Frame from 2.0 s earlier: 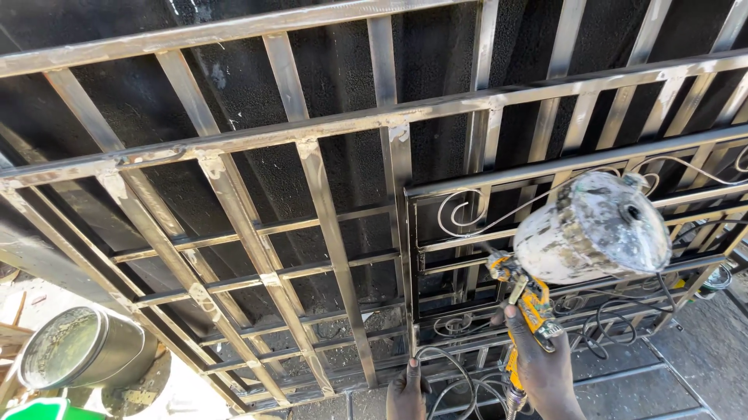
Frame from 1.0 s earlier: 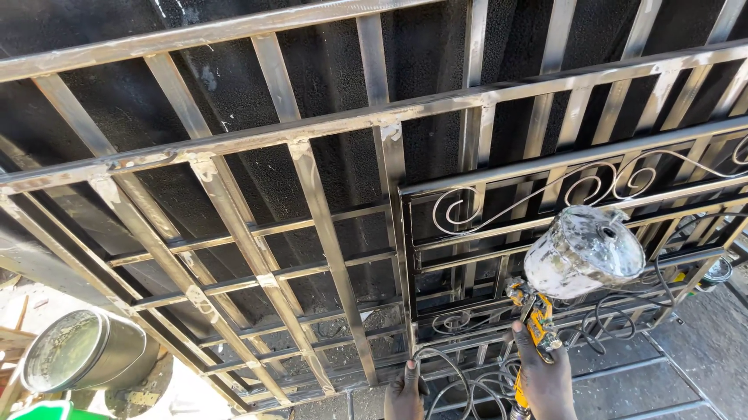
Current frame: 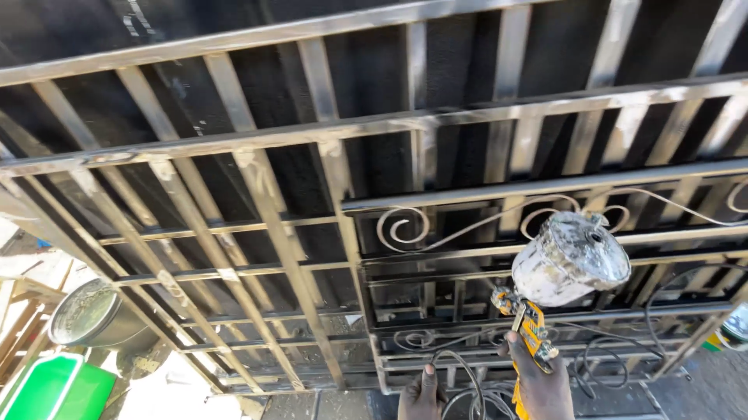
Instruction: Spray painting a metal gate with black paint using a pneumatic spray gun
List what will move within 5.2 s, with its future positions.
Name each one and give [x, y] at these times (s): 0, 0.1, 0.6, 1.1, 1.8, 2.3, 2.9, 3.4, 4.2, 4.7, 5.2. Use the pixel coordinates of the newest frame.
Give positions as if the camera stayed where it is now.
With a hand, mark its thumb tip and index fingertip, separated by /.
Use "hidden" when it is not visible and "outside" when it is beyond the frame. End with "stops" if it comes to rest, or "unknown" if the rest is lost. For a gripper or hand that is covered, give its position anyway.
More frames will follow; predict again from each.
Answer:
yellow spray gun with paint cup: [535, 297] [560, 298] [688, 296] [698, 307] [510, 305] [561, 305] [557, 314] [728, 289] outside outside outside
coiled gray air hose: [467, 390] [491, 394] [560, 392] [567, 394] [463, 403] [451, 396] [501, 406] [623, 400] [682, 388] [688, 392] [687, 392]
left hand: [428, 365]/[445, 402] [446, 364]/[462, 402] [502, 359]/[518, 395] [502, 356]/[517, 393] [412, 376]/[433, 413] [392, 363]/[408, 401] [453, 366]/[469, 403] [569, 366]/[593, 405] [610, 349]/[630, 392] [620, 350]/[637, 393] [612, 353]/[633, 395]
right hand: [512, 335]/[505, 351] [537, 333]/[530, 347] [656, 323]/[639, 338] [663, 337]/[645, 348] [495, 341]/[490, 361] [529, 337]/[525, 334] [542, 347]/[534, 362] [703, 321]/[689, 340] outside outside outside

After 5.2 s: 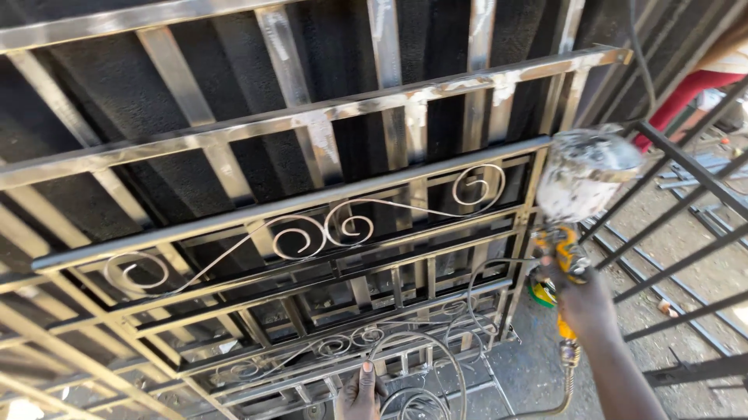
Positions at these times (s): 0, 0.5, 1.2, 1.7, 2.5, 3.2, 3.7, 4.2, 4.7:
yellow spray gun with paint cup: [565, 229] [456, 231] [390, 219] [340, 229] [205, 253] [136, 283] [119, 282] [145, 300] [131, 290]
coiled gray air hose: [425, 383] [411, 387] [366, 390] [337, 397] outside outside outside outside outside
left hand: [367, 360]/[384, 396] [355, 366]/[372, 402] [305, 380]/[329, 412] [279, 387]/[302, 418] outside outside outside outside outside
right hand: [541, 261]/[539, 271] [454, 267]/[456, 269] [389, 250]/[401, 258] [347, 258]/[357, 271] [208, 283]/[222, 284] [142, 313]/[161, 323] [116, 323]/[134, 327] [142, 336]/[157, 343] [125, 326]/[140, 342]

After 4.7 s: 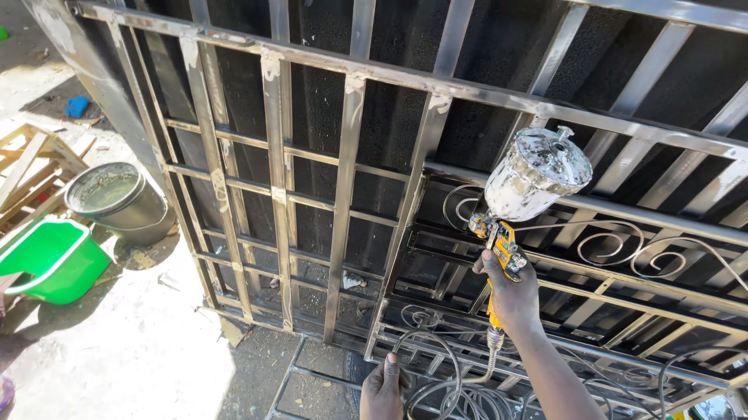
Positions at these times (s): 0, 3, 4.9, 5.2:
yellow spray gun with paint cup: [503, 224] [434, 238] [503, 252] [558, 263]
right hand: [486, 250]/[479, 267] [423, 274]/[447, 264] [488, 275]/[481, 280] [534, 282]/[530, 285]

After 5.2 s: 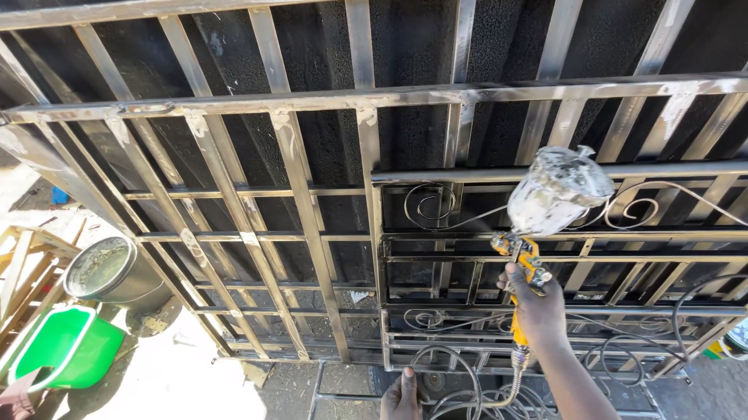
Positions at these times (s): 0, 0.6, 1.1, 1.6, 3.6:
yellow spray gun with paint cup: [528, 239] [608, 213] [674, 214] [664, 241] [640, 247]
coiled gray air hose: [456, 390] [473, 384] [507, 374] [524, 381] [505, 388]
left hand: [409, 365]/[423, 400] [410, 360]/[425, 398] [439, 353]/[457, 386] [458, 356]/[476, 390] [437, 361]/[454, 397]
right hand: [509, 264]/[508, 267] [585, 237]/[585, 234] [647, 236]/[641, 237] [643, 265]/[634, 268] [615, 273]/[615, 280]

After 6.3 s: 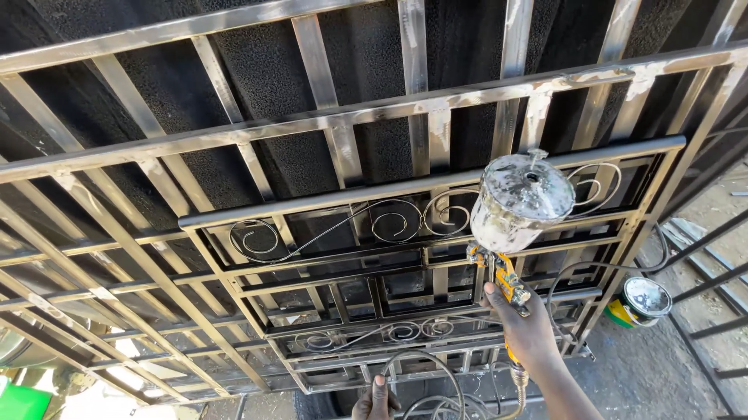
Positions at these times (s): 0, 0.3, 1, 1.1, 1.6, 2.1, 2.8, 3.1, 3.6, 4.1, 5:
yellow spray gun with paint cup: [500, 254] [508, 253] [516, 245] [519, 240] [524, 257] [484, 249] [511, 220] [534, 223] [580, 236] [621, 244] [689, 220]
coiled gray air hose: hidden [439, 391] [445, 395] [447, 393] [451, 390] [438, 394] [442, 387] [449, 386] [465, 385] [471, 389] [483, 386]
right hand: [488, 286]/[485, 294] [497, 287]/[488, 302] [505, 278]/[492, 288] [509, 272]/[497, 292] [513, 288]/[500, 312] [475, 278]/[466, 302] [497, 248]/[487, 273] [517, 251]/[509, 266] [561, 264]/[552, 277] [599, 268]/[588, 280] [655, 240]/[645, 242]

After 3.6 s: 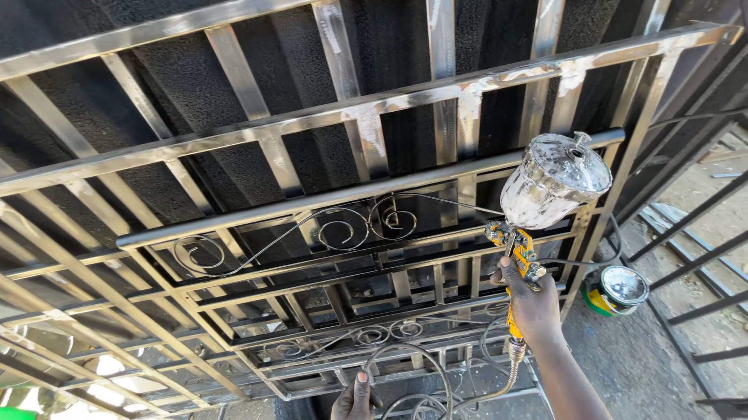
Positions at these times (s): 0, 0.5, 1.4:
yellow spray gun with paint cup: [522, 231] [565, 237] [627, 210]
coiled gray air hose: [421, 385] [428, 389] [439, 385]
left hand: [364, 369]/[382, 407] [367, 371]/[385, 376] [374, 370]/[392, 404]
right hand: [505, 260]/[498, 274] [544, 262]/[535, 274] [595, 232]/[588, 234]

